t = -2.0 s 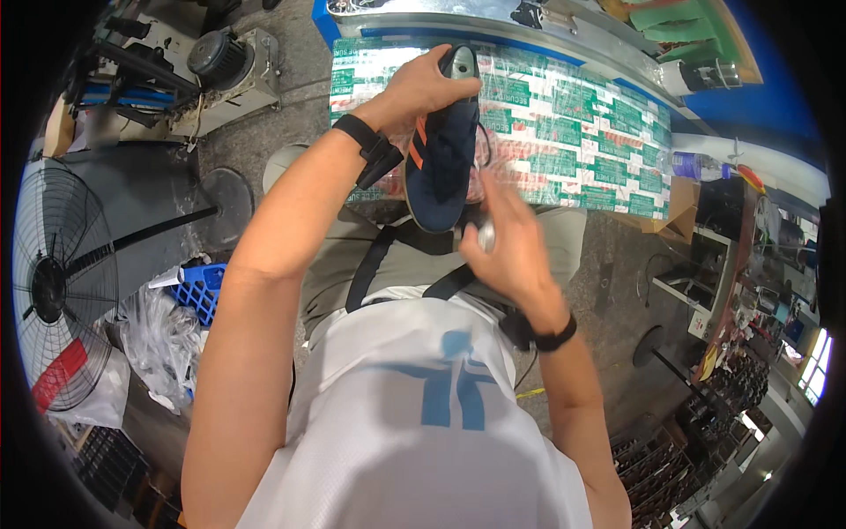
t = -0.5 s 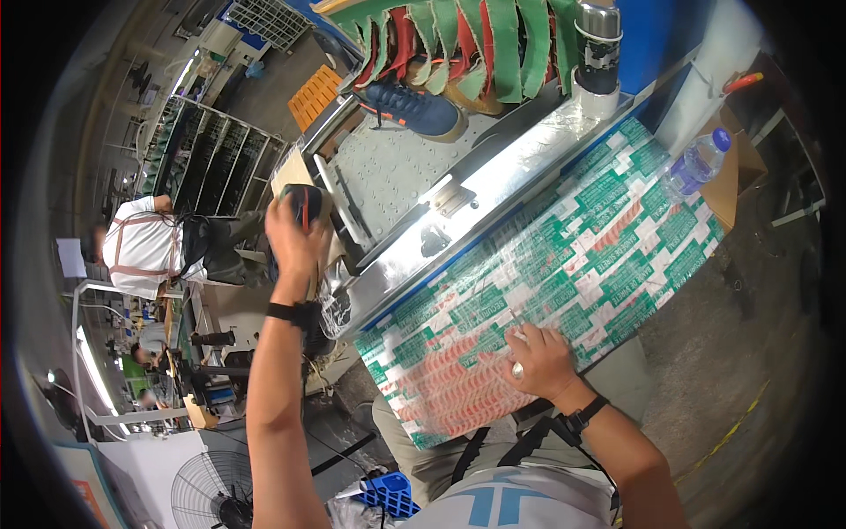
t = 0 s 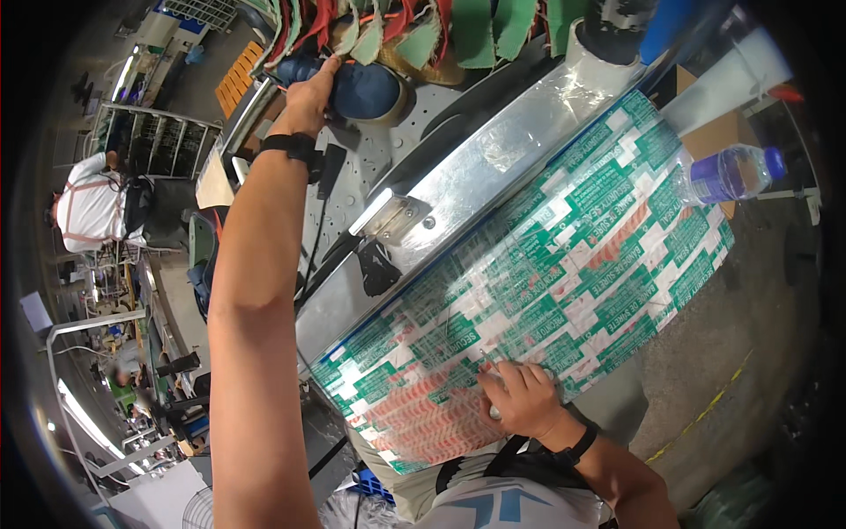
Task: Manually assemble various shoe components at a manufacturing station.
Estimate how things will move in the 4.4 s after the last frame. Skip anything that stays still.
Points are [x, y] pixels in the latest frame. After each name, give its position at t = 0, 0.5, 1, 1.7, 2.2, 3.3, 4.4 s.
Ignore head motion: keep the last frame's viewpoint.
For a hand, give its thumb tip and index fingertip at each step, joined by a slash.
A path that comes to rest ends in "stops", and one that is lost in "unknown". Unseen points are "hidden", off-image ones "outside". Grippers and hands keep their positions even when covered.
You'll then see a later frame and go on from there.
navy sneaker with orange stripes: [349, 89] [328, 116] [271, 356] [403, 463] [416, 413] [430, 417] [423, 421]
silver-handled lace hook tool: [494, 403] [497, 404] [497, 391] [453, 487] [421, 480] [509, 504] [449, 485]
left hand: [338, 53]/[331, 78] [316, 84]/[311, 97] [283, 359]/[266, 326] [374, 422]/[357, 403] [397, 401]/[372, 355] [405, 382]/[356, 342] [397, 396]/[362, 340]
right hand: [492, 397]/[486, 377] [492, 396]/[488, 378] [489, 389]/[482, 369] [442, 487]/[417, 455] [413, 491]/[394, 455] [504, 502]/[474, 473] [442, 480]/[411, 454]

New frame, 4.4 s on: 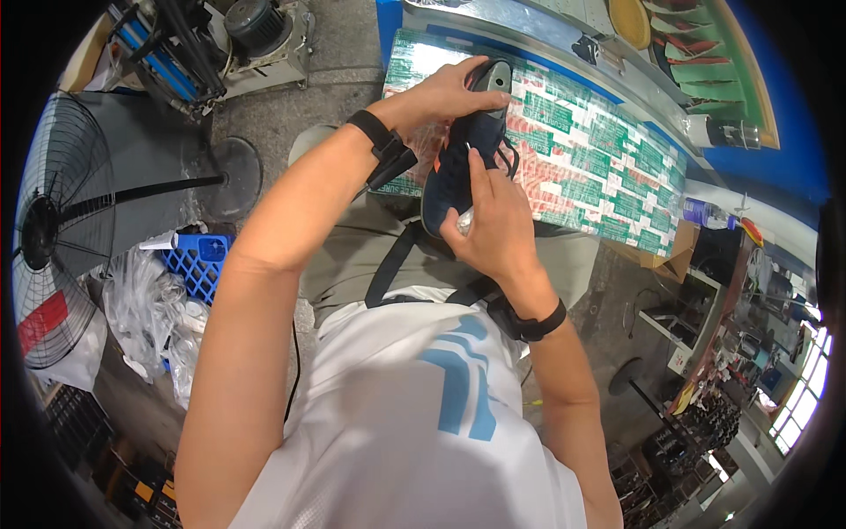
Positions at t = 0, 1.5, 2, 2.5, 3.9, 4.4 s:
navy sneaker with orange stripes: [465, 148] [467, 147] [414, 128] outside outside hidden
navy sneaker with orange stripes: [629, 22] [629, 22] [629, 22] [629, 22] outside outside
silver-handled lace hook tool: [465, 218] [517, 223] [538, 173] stops
left hand: [509, 103]/[487, 57] [494, 141]/[471, 71] [412, 116]/[401, 106] outside outside outside
right hand: [453, 211]/[475, 151] [500, 222]/[535, 175] [530, 165]/[568, 137] [523, 162]/[561, 133] stops

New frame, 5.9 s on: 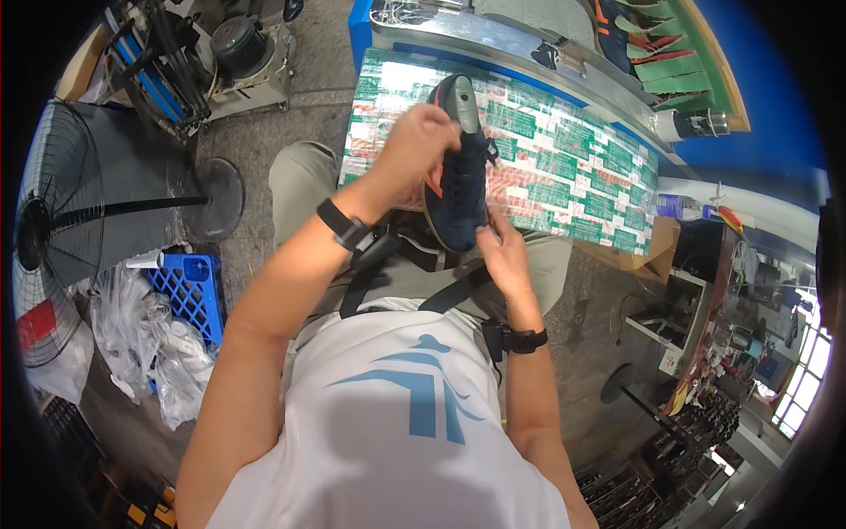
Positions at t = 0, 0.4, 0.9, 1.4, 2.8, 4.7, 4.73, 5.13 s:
navy sneaker with orange stripes: [457, 165] [446, 165] [449, 156] [440, 173] [440, 184] [410, 161] [409, 161] [387, 32]
silver-handled lace hook tool: [493, 229] [474, 236] [423, 217] [474, 219] [488, 239] [436, 213] [435, 212] [507, 187]
left hand: [448, 130]/[445, 129] [445, 87]/[428, 56] [474, 114]/[464, 76] [482, 126]/[450, 81] [480, 128]/[462, 88] [414, 151]/[400, 144] [414, 147]/[402, 142] [408, 26]/[395, 18]
right hand: [476, 229]/[490, 207] [454, 232]/[483, 177] [402, 216]/[421, 167] [462, 216]/[483, 158] [468, 243]/[483, 186] [422, 203]/[434, 176] [423, 203]/[437, 175] [499, 180]/[517, 159]

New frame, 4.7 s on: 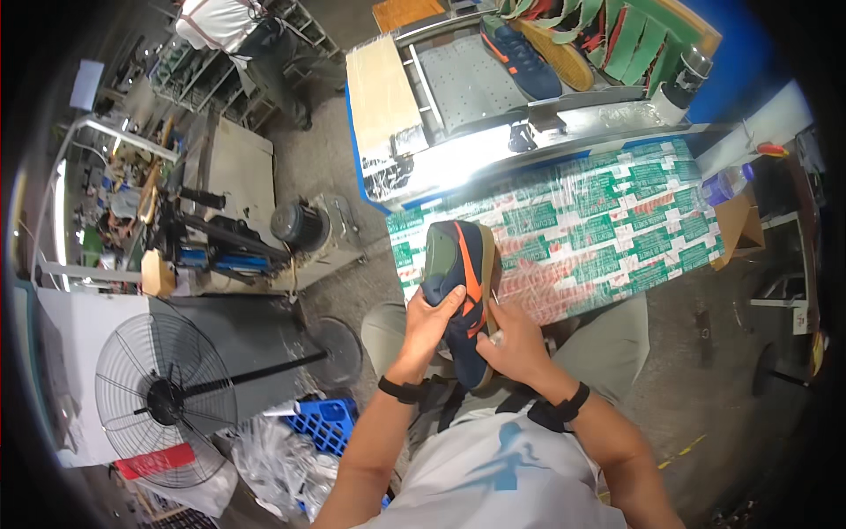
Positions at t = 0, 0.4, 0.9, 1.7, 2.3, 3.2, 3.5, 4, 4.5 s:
navy sneaker with orange stripes: [461, 299] [388, 202] [387, 94] [373, 113] [360, 132] hidden hidden hidden hidden
navy sneaker with orange stripes: [521, 60] [521, 60] [521, 60] [446, 58] [483, 280] [486, 283] [488, 276] [489, 284] [492, 287]
silver-handled lace hook tool: [496, 336] [556, 280] [549, 292] [543, 292] [575, 275] [495, 342] [474, 334] [513, 329] [534, 382]
left hand: [457, 289]/[450, 284] [394, 200]/[384, 194] [431, 78]/[414, 48] [437, 33]/[445, 45] [495, 289]/[455, 252] [474, 234]/[450, 211] [492, 235]/[469, 206] [507, 238]/[471, 207] [500, 236]/[467, 205]
right hand: [482, 333]/[487, 302] [547, 277]/[554, 249] [545, 286]/[550, 265] [539, 287]/[545, 267] [558, 281]/[580, 240] [485, 340]/[486, 286] [456, 346]/[461, 296] [500, 334]/[503, 285] [520, 382]/[517, 323]

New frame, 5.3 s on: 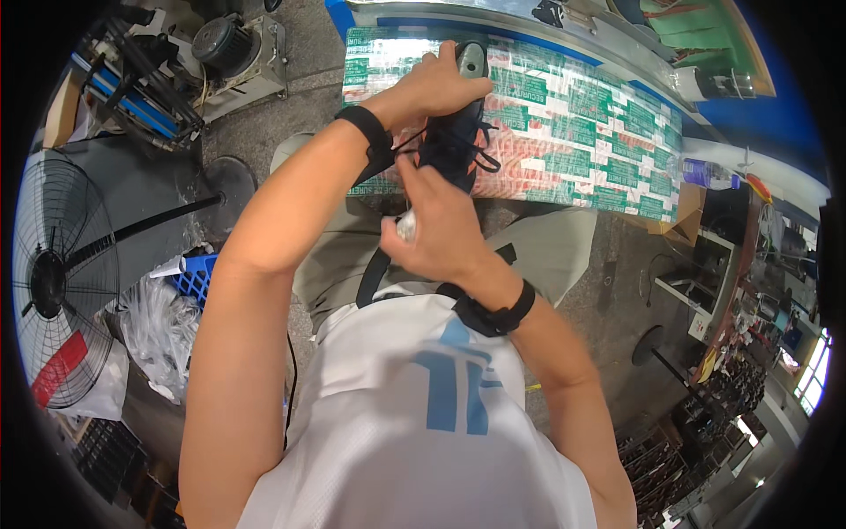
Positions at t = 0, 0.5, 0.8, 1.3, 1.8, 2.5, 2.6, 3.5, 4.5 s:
navy sneaker with orange stripes: [452, 136] [450, 147] [444, 142] [405, 124] outside outside outside hidden hidden
navy sneaker with orange stripes: outside outside outside outside outside outside outside outside [445, 137]
silver-handled lace hook tool: [407, 222] [479, 216] [490, 241] [444, 196] [503, 170] [495, 174] [496, 174] [494, 175] [509, 212]
left hand: [490, 84]/[447, 45] [485, 91]/[450, 54] [477, 82]/[448, 49] [395, 108]/[390, 104] outside outside outside outside [420, 104]/[414, 121]
right hand: [399, 219]/[411, 155] [465, 213]/[486, 153] [470, 239]/[494, 177] [428, 192]/[448, 139] [495, 167]/[515, 138] [491, 164]/[502, 142] [492, 165]/[504, 142] [492, 166]/[501, 146] [488, 211]/[524, 156]

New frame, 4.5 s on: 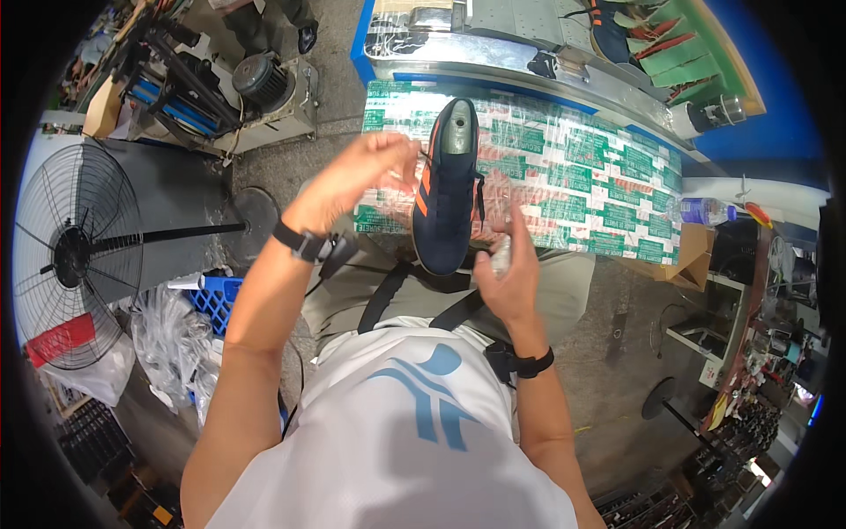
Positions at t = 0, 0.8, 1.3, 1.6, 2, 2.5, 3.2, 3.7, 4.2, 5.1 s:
navy sneaker with orange stripes: [447, 185] [450, 173] [452, 190] [448, 190] [448, 193] [449, 195] [445, 195] [415, 175] [429, 14] outside
navy sneaker with orange stripes: [608, 32] [608, 32] [608, 32] [608, 32] [608, 32] [608, 32] [608, 32] [608, 32] [608, 32] [558, 21]
silver-handled lace hook tool: [501, 254] [440, 229] [470, 245] [493, 279] [487, 250] [472, 274] [456, 294] [443, 233] [513, 205] [506, 218]
left hand: [422, 154]/[418, 169] [481, 137]/[463, 102] [491, 145]/[463, 104] [467, 138]/[455, 105] [478, 142]/[456, 102] [478, 143]/[454, 102] [473, 144]/[455, 106] [397, 149]/[401, 150] [403, 32]/[389, 12] [576, 19]/[554, 15]
right hand: [482, 253]/[516, 202] [419, 231]/[442, 180] [441, 253]/[462, 193] [481, 280]/[492, 216] [467, 253]/[484, 193] [457, 269]/[475, 206] [439, 292]/[455, 228] [425, 229]/[432, 203] [506, 202]/[524, 178] [504, 211]/[513, 189]

